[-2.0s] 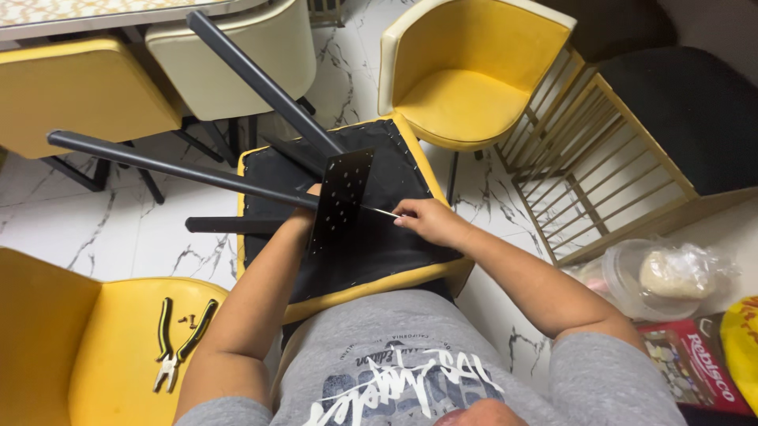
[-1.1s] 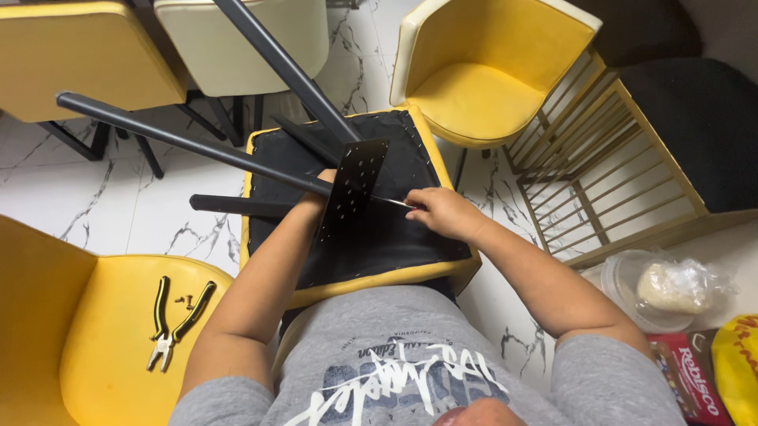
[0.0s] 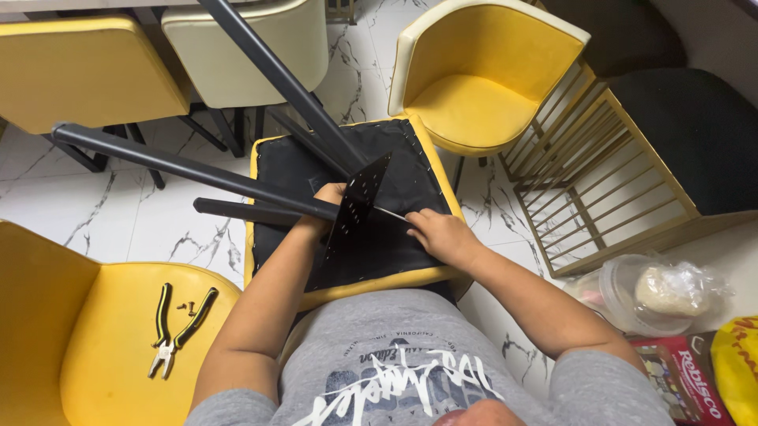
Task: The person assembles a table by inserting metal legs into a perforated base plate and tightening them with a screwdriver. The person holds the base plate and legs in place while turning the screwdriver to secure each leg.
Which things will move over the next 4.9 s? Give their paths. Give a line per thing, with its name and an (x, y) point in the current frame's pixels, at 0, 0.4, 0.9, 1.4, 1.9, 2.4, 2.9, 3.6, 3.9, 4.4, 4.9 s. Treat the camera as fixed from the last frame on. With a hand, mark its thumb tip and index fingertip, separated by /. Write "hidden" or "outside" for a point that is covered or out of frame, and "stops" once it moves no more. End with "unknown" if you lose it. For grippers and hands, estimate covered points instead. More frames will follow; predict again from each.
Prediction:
black metal legs on perforated base plate: (353, 204) (352, 197) (353, 198) (350, 197) (351, 197) (350, 198) (353, 202) (338, 190) (342, 188) (344, 169) (336, 200)
red-handled screwdriver: (410, 222) (407, 227) (407, 216) (406, 225) (405, 225) (408, 227) (415, 220) (343, 96) (360, 85) (427, 95) (402, 195)
left hand: (362, 198)/(366, 198) (356, 189)/(361, 198) (357, 194)/(361, 199) (354, 191)/(359, 197) (356, 191)/(362, 197) (357, 192)/(362, 198) (356, 195)/(362, 199) (217, 140)/(227, 142) (263, 120)/(246, 112) (308, 123)/(302, 108) (297, 170)/(297, 164)
right hand: (410, 234)/(410, 220) (405, 236)/(405, 234) (410, 231)/(408, 215) (402, 232)/(397, 225) (405, 231)/(397, 233) (402, 237)/(407, 225) (413, 236)/(416, 230) (335, 104)/(335, 98) (345, 84)/(349, 78) (404, 90)/(415, 68) (382, 200)/(381, 168)

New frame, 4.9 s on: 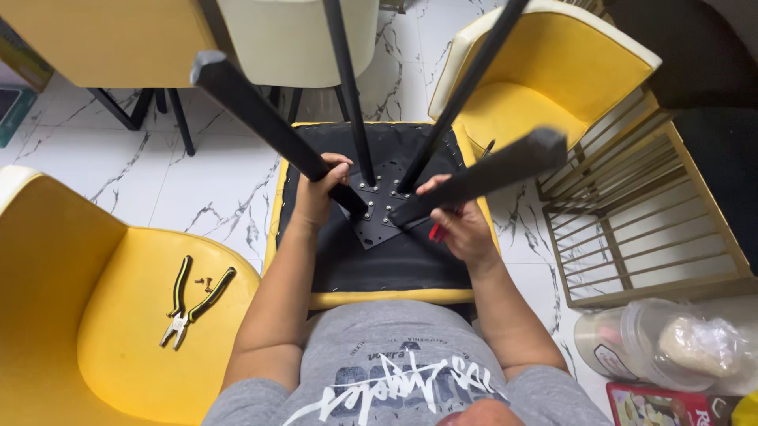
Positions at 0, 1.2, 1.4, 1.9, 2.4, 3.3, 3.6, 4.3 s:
black metal legs on perforated base plate: (381, 204) (390, 201) (388, 201) (393, 195) (386, 182) stops
red-handled screwdriver: (452, 211) (461, 169) (462, 164) (475, 148) stops
left hand: (345, 166)/(346, 159) (339, 149)/(333, 150) (350, 154)/(344, 154) (360, 162)/(354, 164) (357, 174)/(351, 178) (353, 161)/(344, 155) (358, 156)/(353, 153) (358, 152)/(352, 149)
right hand: (431, 212)/(435, 179) (451, 136)/(454, 133) (453, 134)/(456, 128) (462, 128)/(467, 121) stops

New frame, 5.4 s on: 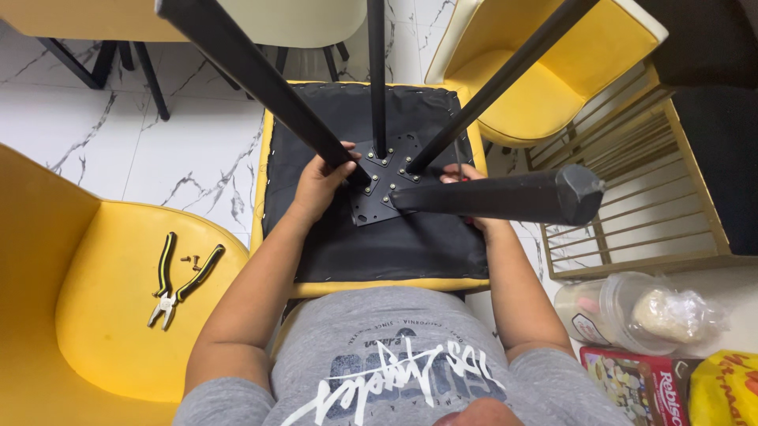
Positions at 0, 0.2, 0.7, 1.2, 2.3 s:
red-handled screwdriver: (462, 179) (459, 179) (456, 177) (452, 173) (448, 162)
right hand: (444, 179)/(444, 169) (440, 180)/(438, 166) (439, 182)/(434, 168) (434, 178)/(431, 160) (430, 161)/(427, 155)

